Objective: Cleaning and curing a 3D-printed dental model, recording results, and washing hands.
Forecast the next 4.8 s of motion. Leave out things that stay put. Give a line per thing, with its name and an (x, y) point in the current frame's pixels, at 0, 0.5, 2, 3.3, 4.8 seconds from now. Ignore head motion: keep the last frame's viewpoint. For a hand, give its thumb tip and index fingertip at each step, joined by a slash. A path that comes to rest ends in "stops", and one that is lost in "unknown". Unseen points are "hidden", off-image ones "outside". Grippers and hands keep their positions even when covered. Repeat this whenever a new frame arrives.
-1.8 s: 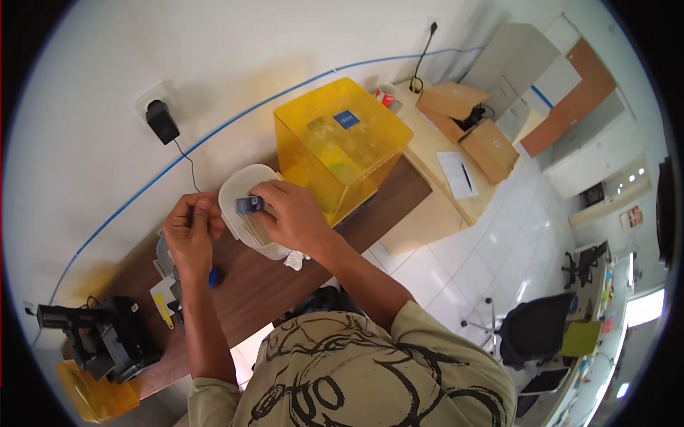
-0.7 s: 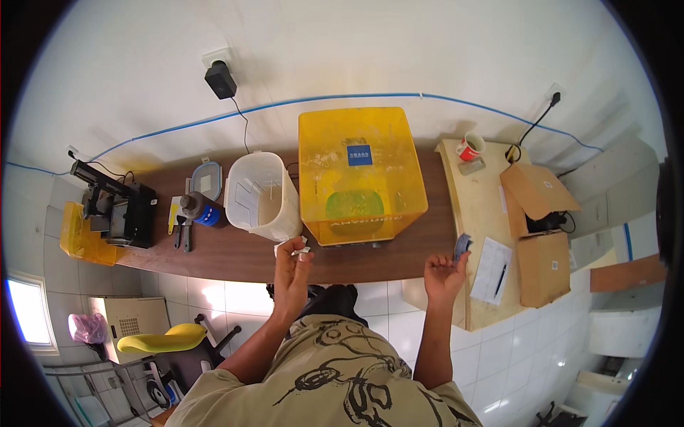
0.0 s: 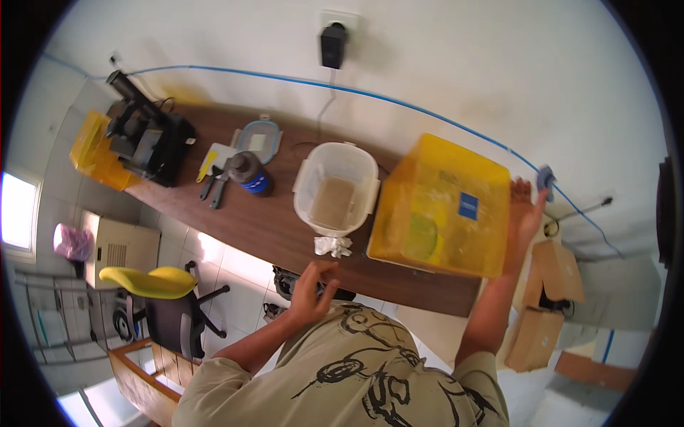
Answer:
gray 3D-printed dental model: (545, 179) (537, 225) (572, 218) (524, 150) (558, 208)
clear container lid with blue rim and yellow label: (258, 141) (258, 141) (302, 166) (339, 188) (339, 188)
yellow translucent Anycubic curing station cover: (444, 208) (444, 208) (444, 208) (445, 205) (500, 248)
left hand: (337, 280)/(335, 262) (228, 137)/(224, 139) (283, 150)/(280, 147) (417, 258)/(383, 190) (489, 297)/(487, 248)
right hand: (545, 192)/(528, 185) (539, 233)/(525, 231) (571, 229)/(557, 230) (517, 155)/(513, 143) (555, 215)/(552, 205)

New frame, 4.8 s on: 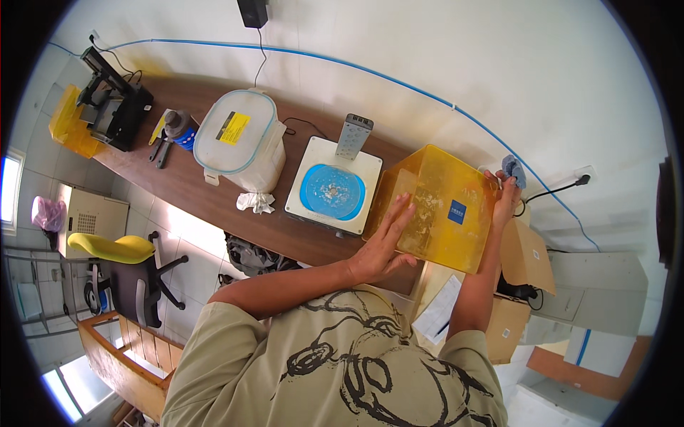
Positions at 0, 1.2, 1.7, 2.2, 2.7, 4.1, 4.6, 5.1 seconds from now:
gray 3D-printed dental model: (514, 170) (339, 208) (340, 193) stops
left hand: (418, 264)/(413, 204) (273, 263)/(280, 260) (235, 268)/(241, 267) (249, 274)/(257, 283) (268, 266)/(268, 263) (346, 109)/(355, 150) (363, 125)/(357, 160) (338, 83)/(368, 108)
right hand: (513, 179)/(510, 170) (334, 209)/(343, 203) (348, 186)/(363, 186) (338, 306)/(341, 308) (327, 310)/(313, 312) (355, 228)/(365, 222) (350, 308)/(359, 310) (332, 337)/(336, 340)

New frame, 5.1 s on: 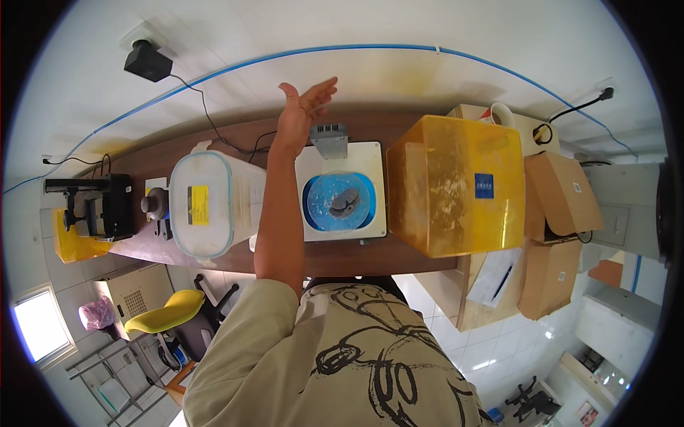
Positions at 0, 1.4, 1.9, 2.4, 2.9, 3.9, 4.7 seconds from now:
left hand: (289, 81)/(340, 88) (320, 221)/(295, 211) (322, 221)/(295, 212) (319, 221)/(288, 207) stops
right hand: (396, 314)/(401, 315) (380, 226)/(386, 229) (364, 228)/(380, 227) (362, 224)/(381, 219) (362, 223)/(381, 219) (369, 218)/(382, 217) (362, 221)/(381, 218)

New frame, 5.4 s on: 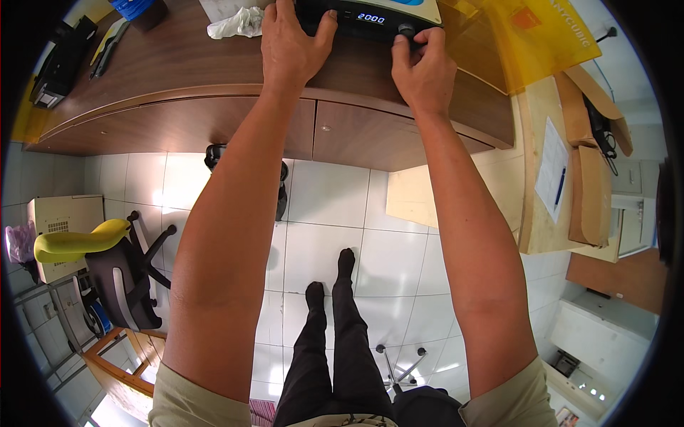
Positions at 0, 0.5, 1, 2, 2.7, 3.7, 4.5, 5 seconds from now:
yellow translucent Anycubic curing station cover: (518, 38) (518, 38) (518, 38) (518, 38) (509, 11) outside outside outside
left hand: (329, 11)/outside (339, 16)/outside (327, 19)/outside (311, 45)/(276, 16) (547, 24)/outside unknown
right hand: (393, 42)/(419, 43) (408, 34)/(426, 49) (409, 38)/(441, 34) (476, 127)/(477, 111) (589, 72)/(569, 63) unknown

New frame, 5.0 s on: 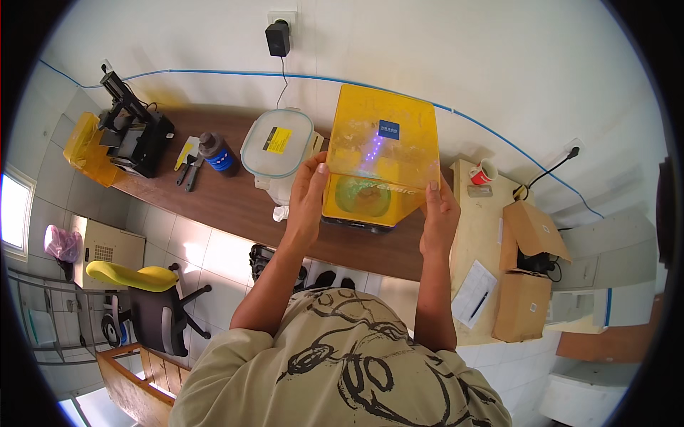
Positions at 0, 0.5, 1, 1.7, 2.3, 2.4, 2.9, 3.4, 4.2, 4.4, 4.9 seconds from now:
yellow translucent Anycubic curing station cover: (383, 153) (379, 153) (376, 156) (375, 156) (376, 157) (376, 157) (374, 158) (367, 154) stops
left hand: (321, 166)/(327, 155) (304, 211)/(309, 204) (307, 213)/(310, 209) (314, 217)/(315, 208) (314, 216)/(315, 209) (314, 216)/(315, 210) (311, 215)/(313, 209) (301, 216)/(303, 208) (406, 297)/(410, 288) (438, 308)/(446, 297) (442, 310)/(452, 295)
right hand: (433, 182)/(432, 167) (442, 183)/(425, 182) (419, 159)/(398, 159) (417, 158)/(397, 157) (412, 157)/(392, 157) (411, 157)/(391, 158) (409, 161)/(392, 163) (416, 181)/(399, 175) (470, 303)/(478, 297) (477, 300)/(485, 295) (488, 298)/(482, 301)

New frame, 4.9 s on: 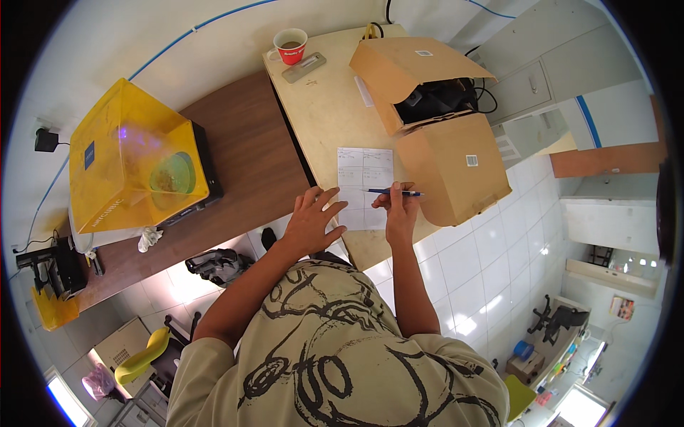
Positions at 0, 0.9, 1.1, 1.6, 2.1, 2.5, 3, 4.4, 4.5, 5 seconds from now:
blue pen: (394, 192) (352, 216) (365, 221) (384, 217) (376, 193) stops
left hand: (342, 228)/(345, 204) (341, 204)/(342, 204) (302, 176)/(304, 178) (340, 226)/(337, 222) (339, 228)/(338, 222) stops
right hand: (395, 184)/(393, 189) (356, 220)/(354, 217) (365, 223)/(362, 220) (379, 207)/(378, 191) (362, 187)/(361, 187) stops

